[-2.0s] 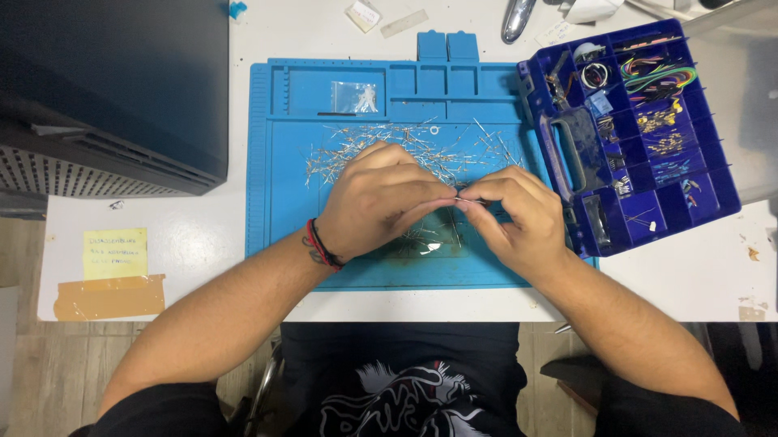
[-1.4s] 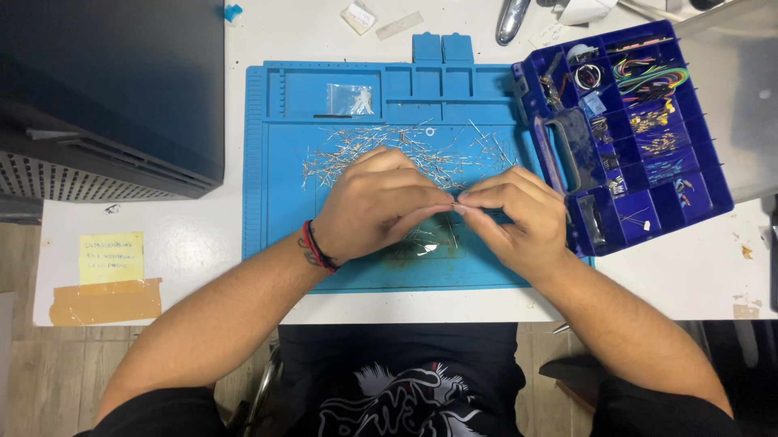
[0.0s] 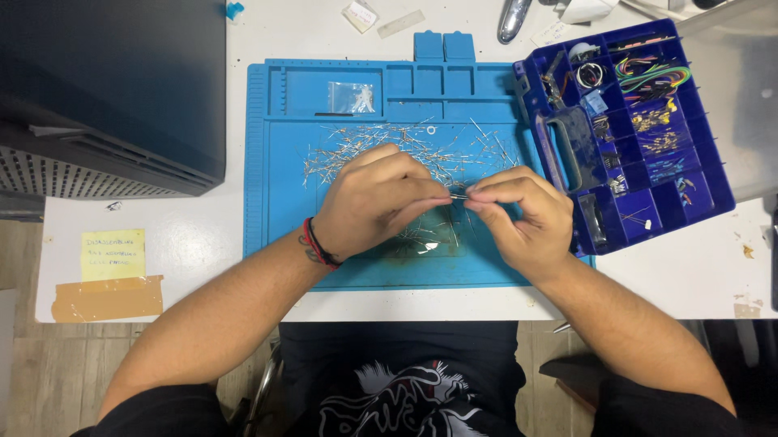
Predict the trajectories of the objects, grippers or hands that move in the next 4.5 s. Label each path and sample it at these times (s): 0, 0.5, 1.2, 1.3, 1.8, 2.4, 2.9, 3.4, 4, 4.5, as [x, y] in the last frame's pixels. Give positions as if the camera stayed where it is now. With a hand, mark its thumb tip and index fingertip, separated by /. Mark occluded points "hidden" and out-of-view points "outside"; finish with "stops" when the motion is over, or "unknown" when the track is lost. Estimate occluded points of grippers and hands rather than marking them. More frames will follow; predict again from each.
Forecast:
small black diode with wire leads: [462, 197] [469, 196] [453, 207] [454, 217] hidden hidden hidden hidden hidden hidden
left hand: [445, 197]/[452, 192] [442, 194]/[446, 195] [450, 206]/[454, 206] [453, 218]/[458, 216] [450, 192]/[449, 189] [441, 181]/[441, 174] [424, 166]/[435, 160] [433, 181]/[437, 174] [402, 149]/[418, 135] [398, 143]/[414, 131]
right hand: [468, 194]/[472, 196] [475, 192]/[478, 194] [453, 211]/[454, 207] [453, 216]/[455, 214] [723, 123]/[718, 122] [631, 131]/[648, 111] [485, 181]/[485, 188] [472, 184]/[482, 185] [452, 180]/[460, 182] [458, 189]/[465, 186]

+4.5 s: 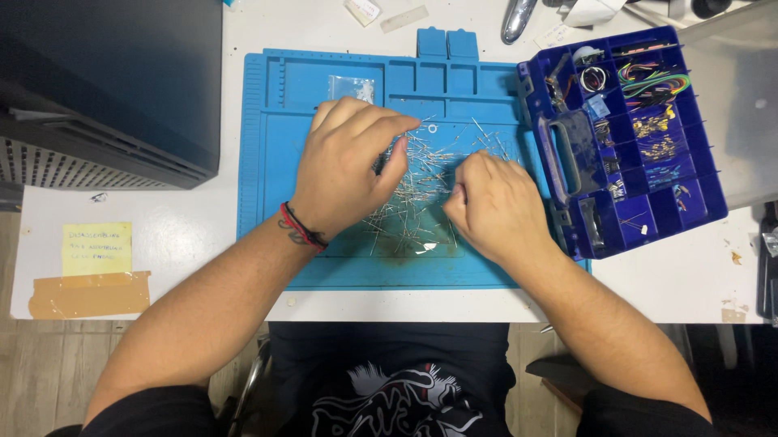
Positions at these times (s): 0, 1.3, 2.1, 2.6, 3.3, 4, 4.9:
small black diode with wire leads: hidden hidden [452, 186] [452, 178] [455, 191] [458, 202] [460, 202]
left hand: [401, 139]/[418, 127] [404, 142]/[412, 114] [450, 208]/[448, 167] [439, 181]/[443, 176] [450, 197]/[451, 191] [453, 207]/[457, 199] [449, 201]/[456, 199]
right hand: [457, 188]/[464, 185] [488, 206]/[507, 197] [457, 191]/[464, 192] [462, 190]/[458, 173] [460, 195]/[462, 192] stops

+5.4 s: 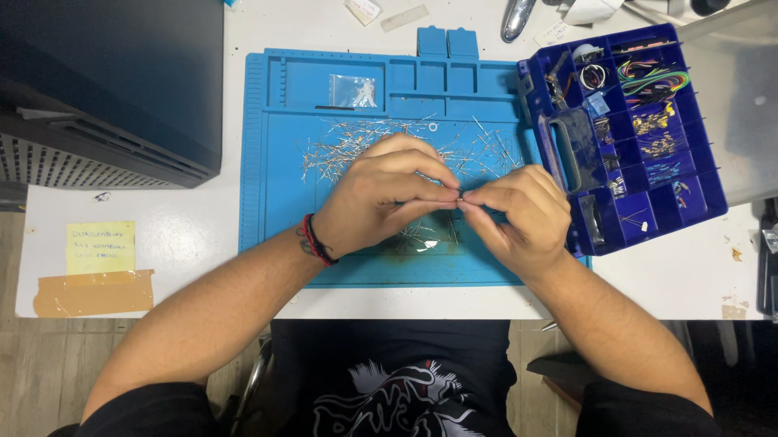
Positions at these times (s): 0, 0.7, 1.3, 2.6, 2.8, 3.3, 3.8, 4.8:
small black diode with wire leads: hidden hidden hidden hidden hidden hidden [433, 172] [453, 180]
left hand: [453, 202]/[457, 202] [454, 201]/[456, 200] [453, 204]/[457, 204] [431, 161]/[437, 165] [424, 153]/[433, 155] [410, 139]/[427, 145] [420, 177]/[439, 150] [446, 186]/[455, 179]
right hand: [458, 197]/[465, 198] [460, 199]/[464, 199] [454, 201]/[455, 201] [681, 139]/[680, 127] [596, 135]/[606, 119] [423, 202]/[423, 178] [439, 176]/[438, 174] [453, 179]/[457, 178]

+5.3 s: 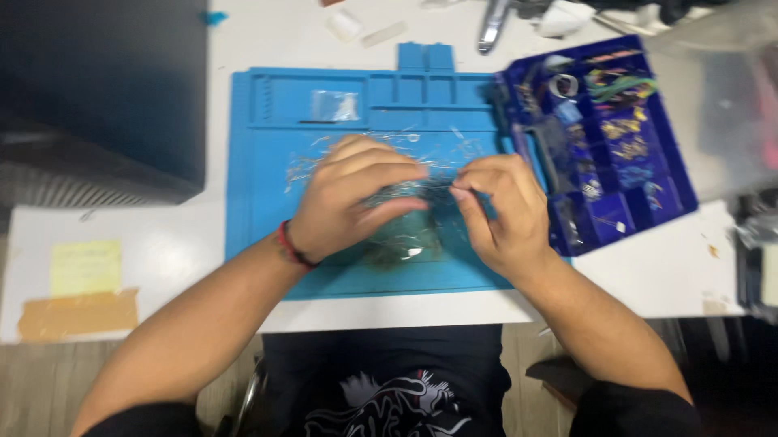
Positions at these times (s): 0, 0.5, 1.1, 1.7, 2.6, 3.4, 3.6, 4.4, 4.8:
small black diode with wire leads: [451, 185] [641, 140] hidden hidden hidden hidden hidden hidden hidden
small black diode with wire leads: hidden hidden hidden [417, 188] [430, 192] [435, 197] [432, 205] [433, 215] [449, 207]
left hand: [426, 199]/[427, 175] [413, 184]/[412, 168] [391, 164]/[406, 149] [396, 186]/[409, 176] [421, 198]/[422, 199] [423, 199]/[428, 199] [426, 206]/[427, 205] [428, 215]/[431, 214] [426, 208]/[431, 198]
right hand: [455, 187]/[455, 187] [649, 145]/[651, 134] [422, 212]/[417, 187] [426, 189]/[421, 187] [434, 192]/[438, 194] [435, 200]/[444, 196] [434, 204]/[441, 205] [431, 213]/[438, 218] [449, 205]/[451, 208]

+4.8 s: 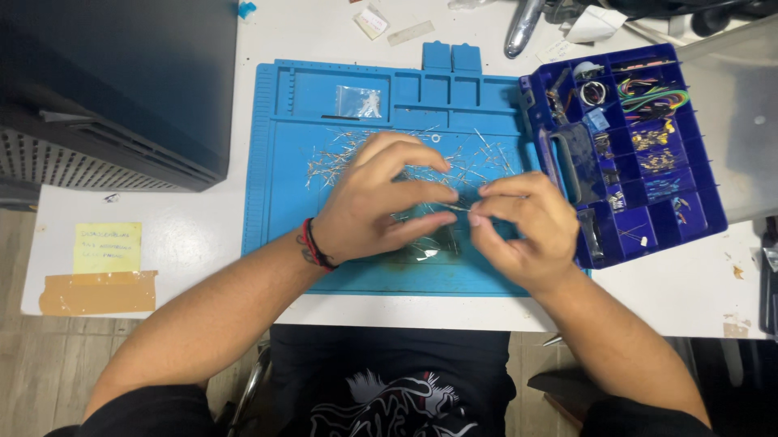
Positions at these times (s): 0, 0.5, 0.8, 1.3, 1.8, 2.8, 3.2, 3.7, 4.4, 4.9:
small black diode with wire leads: [470, 210] [682, 155] hidden hidden hidden hidden hidden hidden hidden hidden
small black diode with wire leads: hidden hidden hidden hidden [450, 187] [452, 200] [453, 206] [454, 202] [459, 203] [458, 208]
left hand: [449, 209]/[455, 199] [437, 185]/[443, 176] [416, 163]/[436, 158] [406, 166]/[436, 158] [436, 193]/[441, 184] [445, 199]/[446, 199] [446, 205]/[445, 208] [446, 204]/[446, 202] [451, 215]/[454, 196] [450, 209]/[461, 207]
right hand: [471, 207]/[473, 211] [692, 161]/[691, 150] [655, 125]/[669, 107] [445, 202]/[441, 197] [457, 186]/[454, 189] [453, 208]/[455, 198] [460, 201]/[457, 202] [458, 203]/[461, 199] [462, 199]/[464, 201] [462, 202]/[466, 204]

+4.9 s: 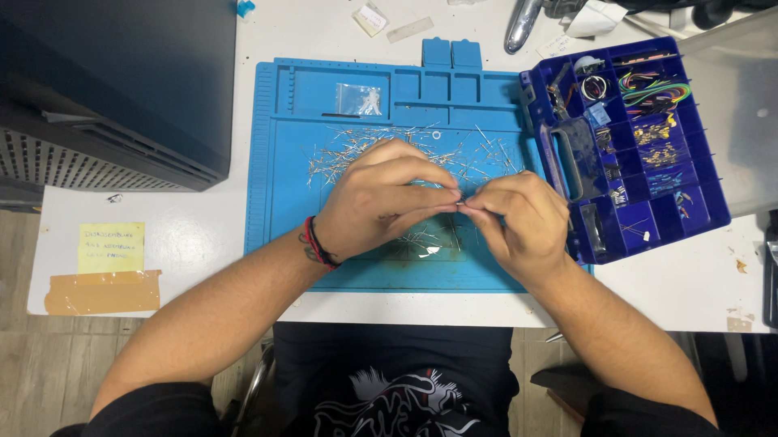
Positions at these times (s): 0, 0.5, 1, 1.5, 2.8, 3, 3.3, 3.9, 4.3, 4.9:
small black diode with wire leads: [461, 204] [465, 208] [464, 210] [503, 210] hidden hidden hidden hidden hidden hidden
left hand: [453, 205]/[463, 202] [455, 212]/[460, 210] [454, 214]/[459, 213] [451, 210]/[456, 207] [428, 161]/[428, 157] [423, 153]/[428, 155] [414, 154]/[428, 159] [435, 171]/[440, 167] [428, 175]/[432, 169] [434, 177]/[434, 176]
right hand: [464, 198]/[468, 200] [465, 199]/[471, 210] [466, 208]/[470, 209] [506, 209]/[508, 211] [702, 124]/[702, 82] [620, 119]/[632, 100] [448, 206]/[455, 182] [454, 194]/[457, 186] [446, 192]/[451, 189] [446, 189]/[451, 172]

